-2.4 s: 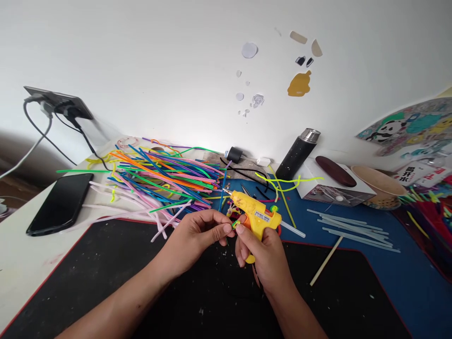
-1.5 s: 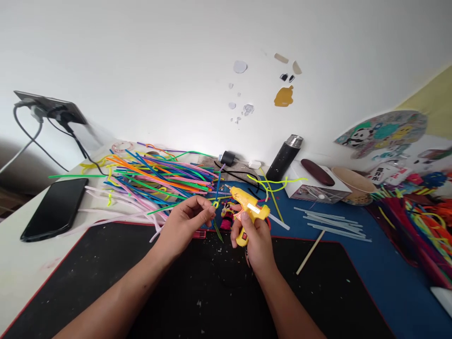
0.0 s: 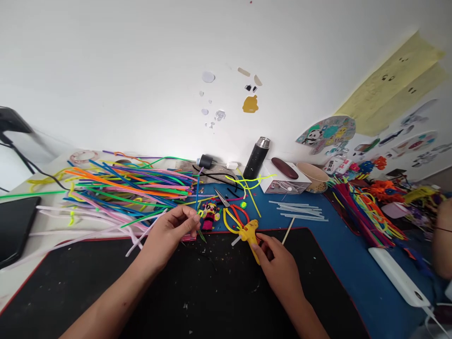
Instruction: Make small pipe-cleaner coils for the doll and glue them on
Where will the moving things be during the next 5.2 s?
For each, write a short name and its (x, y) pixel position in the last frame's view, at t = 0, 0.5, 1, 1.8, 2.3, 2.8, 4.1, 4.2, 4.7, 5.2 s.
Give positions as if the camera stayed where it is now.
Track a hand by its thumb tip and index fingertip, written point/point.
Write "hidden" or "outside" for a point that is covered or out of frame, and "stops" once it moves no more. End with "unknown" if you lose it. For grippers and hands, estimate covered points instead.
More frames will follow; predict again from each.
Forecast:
small yellow and green pipe-cleaner coil: (200, 215) (205, 221) (208, 223) (209, 224) (209, 224) (209, 223) (208, 221) (208, 222) (209, 224) (209, 226)
left hand: (203, 214)/(196, 222) (209, 221)/(203, 227) (211, 225)/(205, 229) (211, 226)/(208, 231) (211, 224)/(207, 231) (210, 226)/(208, 231) (208, 223)/(208, 231) (209, 223)/(208, 231) (210, 226)/(210, 233) (213, 231)/(210, 238)
right hand: (254, 242)/(254, 236) (213, 227)/(209, 230) (211, 221)/(210, 224) (211, 220)/(212, 225) (210, 220)/(211, 225) (211, 221)/(211, 226) (211, 224)/(210, 227) (210, 224)/(209, 228) stops

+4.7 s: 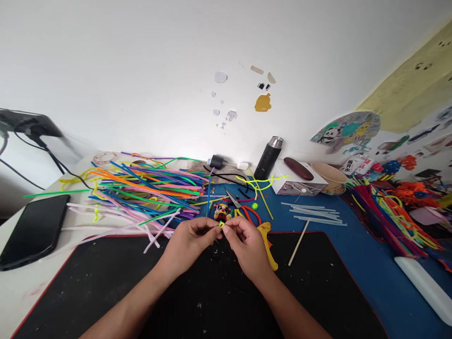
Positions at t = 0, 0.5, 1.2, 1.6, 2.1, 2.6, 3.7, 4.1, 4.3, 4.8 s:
yellow hot glue gun: (265, 234) (265, 234) (265, 234) (265, 234) (265, 234) (265, 234) (290, 238) (273, 240) (252, 246) (242, 244)
small yellow and green pipe-cleaner coil: (222, 225) (223, 228) (223, 228) (221, 227) (221, 228) (220, 226) (218, 223) (215, 220) stops
left hand: (224, 228)/(222, 234) (226, 233)/(223, 240) (224, 229)/(222, 234) (222, 228)/(220, 234) (222, 229)/(220, 234) (223, 227)/(218, 232) (222, 223)/(216, 229) (216, 220)/(213, 225) (211, 219)/(211, 224) (210, 220)/(212, 222)
right hand: (223, 225)/(223, 230) (224, 227)/(225, 232) (223, 227)/(225, 232) (224, 228)/(222, 231) (225, 228)/(222, 231) (236, 225)/(232, 229) (284, 246)/(284, 245) (266, 236)/(255, 243) (241, 247)/(236, 255) (230, 248)/(227, 258)

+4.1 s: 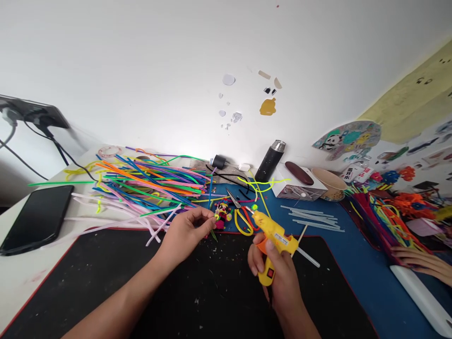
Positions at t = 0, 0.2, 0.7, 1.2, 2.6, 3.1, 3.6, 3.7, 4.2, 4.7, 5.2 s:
yellow hot glue gun: (274, 238) (252, 242) (242, 241) (241, 241) (243, 241) (243, 241) (243, 242) (243, 242) (255, 245) (273, 251) (259, 245)
right hand: (266, 235)/(254, 242) (241, 245)/(235, 253) (230, 246)/(226, 256) (231, 243)/(227, 255) (230, 244)/(229, 258) (232, 242)/(226, 255) (230, 244)/(228, 264) (230, 244)/(227, 262) (242, 247)/(238, 251) (262, 251)/(266, 254) (266, 251)/(266, 247)

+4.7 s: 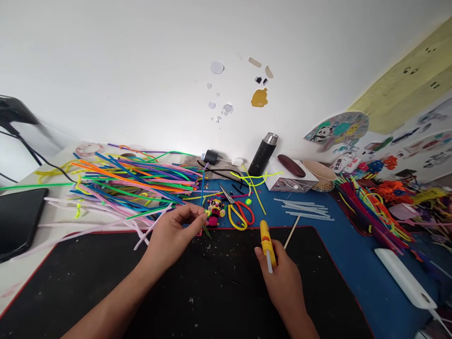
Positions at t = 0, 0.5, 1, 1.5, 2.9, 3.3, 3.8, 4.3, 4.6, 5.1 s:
yellow hot glue gun: (267, 245) (254, 240) (257, 232) stops
small yellow and green pipe-cleaner coil: (208, 214) (208, 213) (208, 214) (208, 214) (211, 218) stops
left hand: (207, 215)/(204, 221) (210, 216)/(205, 220) (213, 214)/(208, 219) (212, 213)/(208, 219) (215, 219)/(211, 224) (217, 219)/(212, 225) (216, 221)/(212, 226) stops
right hand: (256, 245)/(260, 247) (260, 245)/(260, 241) (214, 218)/(211, 222) (210, 217)/(210, 220) (211, 220)/(214, 226) (213, 221)/(215, 227) stops

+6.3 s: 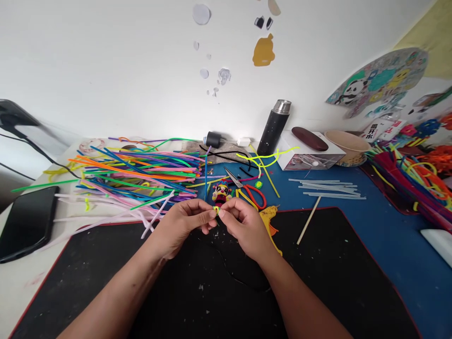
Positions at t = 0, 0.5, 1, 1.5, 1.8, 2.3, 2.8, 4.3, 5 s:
left hand: (223, 216)/(216, 218) (222, 213)/(215, 218) (220, 210)/(213, 216) (220, 210)/(215, 219) (220, 212)/(215, 219) (217, 207)/(213, 214) (223, 209)/(217, 215) (223, 213)/(217, 218) (225, 213)/(218, 219)
right hand: (218, 210)/(222, 216) (218, 209)/(220, 214) (215, 215)/(216, 206) (215, 215)/(216, 211) (216, 216)/(215, 211) (218, 209)/(219, 214) (218, 211)/(220, 218) stops

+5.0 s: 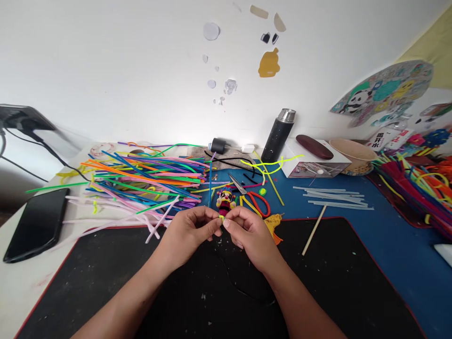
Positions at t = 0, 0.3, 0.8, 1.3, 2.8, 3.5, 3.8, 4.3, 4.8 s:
small yellow and green pipe-cleaner coil: (222, 218) (221, 218) (222, 218) (222, 218) (223, 218) (222, 223) (221, 222) (216, 221) (219, 227)
left hand: (229, 221)/(222, 227) (228, 220)/(222, 226) (229, 220)/(222, 227) (226, 222)/(220, 227) (230, 224)/(224, 221) (227, 228)/(228, 216) (224, 226)/(223, 219) (218, 220)/(219, 219) (221, 226)/(222, 225)
right hand: (223, 219)/(226, 224) (223, 219)/(226, 224) (224, 217)/(226, 222) (225, 216)/(227, 222) (226, 214)/(229, 222) (225, 218)/(227, 224) (224, 217)/(224, 225) (223, 224)/(224, 214) (215, 233)/(216, 227)

